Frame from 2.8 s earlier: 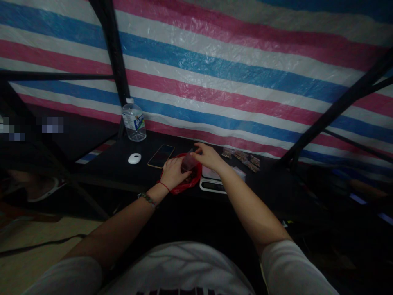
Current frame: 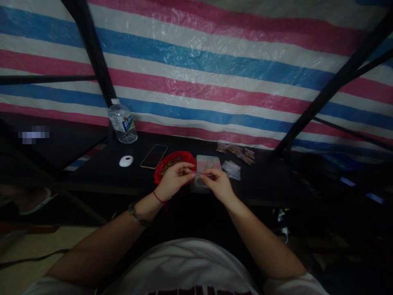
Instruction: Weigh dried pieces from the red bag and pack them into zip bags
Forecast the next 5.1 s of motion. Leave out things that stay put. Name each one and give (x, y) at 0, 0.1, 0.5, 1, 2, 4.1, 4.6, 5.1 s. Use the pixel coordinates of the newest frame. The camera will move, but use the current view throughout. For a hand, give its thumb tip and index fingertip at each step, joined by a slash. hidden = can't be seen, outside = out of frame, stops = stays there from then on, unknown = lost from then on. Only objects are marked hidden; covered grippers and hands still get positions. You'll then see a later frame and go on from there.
small clear zip bag: (198, 183) (198, 183) (198, 187) (199, 183) (233, 169) hidden hidden hidden
small clear zip bag: (222, 148) (222, 148) (222, 148) (222, 148) (222, 148) (228, 143) (197, 167) (193, 175)
left hand: (196, 176)/(194, 167) (196, 177)/(195, 169) (197, 179)/(199, 176) (193, 175)/(195, 172) (192, 173)/(194, 172) (184, 168)/(186, 168) (191, 170)/(187, 174) (195, 175)/(191, 180)
right hand: (200, 176)/(200, 176) (199, 177)/(199, 177) (198, 179)/(197, 180) (204, 175)/(206, 177) (224, 167)/(224, 160) (231, 139)/(228, 138) (200, 163)/(199, 162) (191, 183)/(197, 183)

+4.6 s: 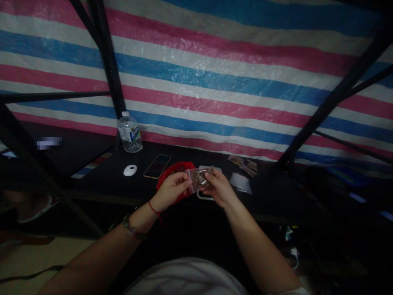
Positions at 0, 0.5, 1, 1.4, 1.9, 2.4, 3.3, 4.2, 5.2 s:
small clear zip bag: (200, 179) (196, 187) (198, 195) (197, 197) (192, 188) (194, 170) (183, 167) (181, 166) (185, 161)
left hand: (195, 181)/(190, 186) (198, 187)/(194, 191) (201, 194)/(195, 199) (193, 197)/(191, 201) (187, 183)/(184, 191) (165, 184)/(160, 185) (167, 180)/(167, 170) (188, 176)/(176, 159) (189, 171)/(179, 154)
right hand: (203, 175)/(202, 173) (194, 195)/(200, 195) (196, 199)/(195, 206) (200, 198)/(205, 205) (197, 192)/(196, 178) (200, 179)/(202, 178) (189, 164)/(185, 160) (186, 159)/(183, 159) (193, 157)/(191, 156)

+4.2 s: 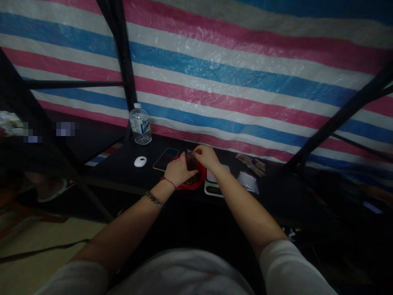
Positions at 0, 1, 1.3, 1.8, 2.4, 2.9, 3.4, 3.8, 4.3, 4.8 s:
small clear zip bag: (191, 161) (194, 156) (204, 168) (209, 176) (209, 198) (206, 196) (206, 194) (205, 196) stops
left hand: (197, 171)/(185, 153) (198, 166)/(188, 148) (203, 172)/(199, 160) (201, 178)/(199, 172) (209, 190)/(208, 180) (208, 188)/(207, 181) (208, 186)/(204, 179) (207, 187)/(204, 180) (208, 190)/(207, 186) (207, 188)/(204, 180)
right hand: (196, 154)/(192, 154) (203, 152)/(201, 151) (214, 163)/(214, 159) (218, 179)/(219, 177) (210, 190)/(209, 191) (209, 188)/(207, 187) (211, 186)/(210, 186) (209, 188)/(208, 189) stops

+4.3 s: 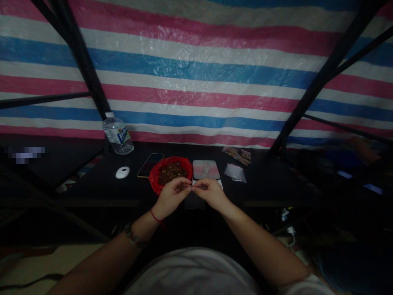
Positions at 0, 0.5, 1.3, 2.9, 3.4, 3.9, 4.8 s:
small clear zip bag: (194, 197) (194, 197) (196, 196) (233, 172) (233, 172) hidden hidden
small clear zip bag: (229, 151) (229, 151) (229, 151) (226, 149) (220, 150) (236, 161) (190, 189)
left hand: (192, 189)/(191, 185) (190, 187)/(188, 180) (191, 188)/(190, 185) (182, 178)/(181, 178) (180, 177)/(180, 178) (182, 181)/(181, 181) (183, 187)/(182, 194)
right hand: (192, 188)/(191, 190) (192, 188)/(192, 188) (193, 188)/(192, 190) (225, 154)/(227, 147) (222, 153)/(219, 151) (235, 163)/(235, 162) (190, 190)/(189, 185)

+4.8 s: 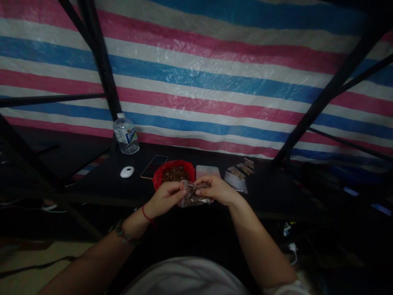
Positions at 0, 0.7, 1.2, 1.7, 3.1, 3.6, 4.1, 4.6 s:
small clear zip bag: (195, 193) (194, 202) (193, 202) (192, 191) (171, 171) (170, 169) (170, 172) (171, 168)
left hand: (187, 191)/(186, 198) (198, 200)/(190, 206) (193, 199)/(188, 205) unknown
right hand: (194, 194)/(192, 189) (184, 212)/(193, 208) (196, 199)/(198, 208) (195, 195)/(194, 184) (175, 166)/(174, 171) (174, 162)/(174, 167) (175, 164)/(175, 165) (178, 164)/(177, 166)

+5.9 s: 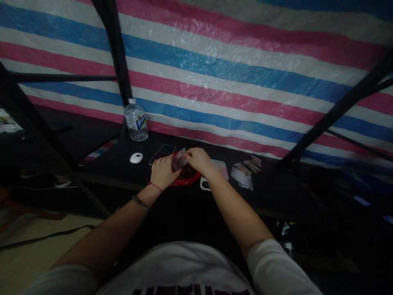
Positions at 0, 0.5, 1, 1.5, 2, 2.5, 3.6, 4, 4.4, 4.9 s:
small clear zip bag: (179, 160) (179, 162) (194, 165) (197, 186) (198, 189) (200, 189) (243, 172) (239, 175) stops
left hand: (180, 170)/(174, 156) (181, 170)/(174, 153) (190, 169)/(190, 161) (198, 177)/(197, 178) (200, 181)/(199, 183) stops
right hand: (185, 155)/(185, 158) (188, 158)/(187, 159) (202, 168)/(207, 167) (203, 184)/(202, 184) (201, 183)/(201, 183) (204, 182)/(203, 183) (249, 166)/(251, 166) unknown

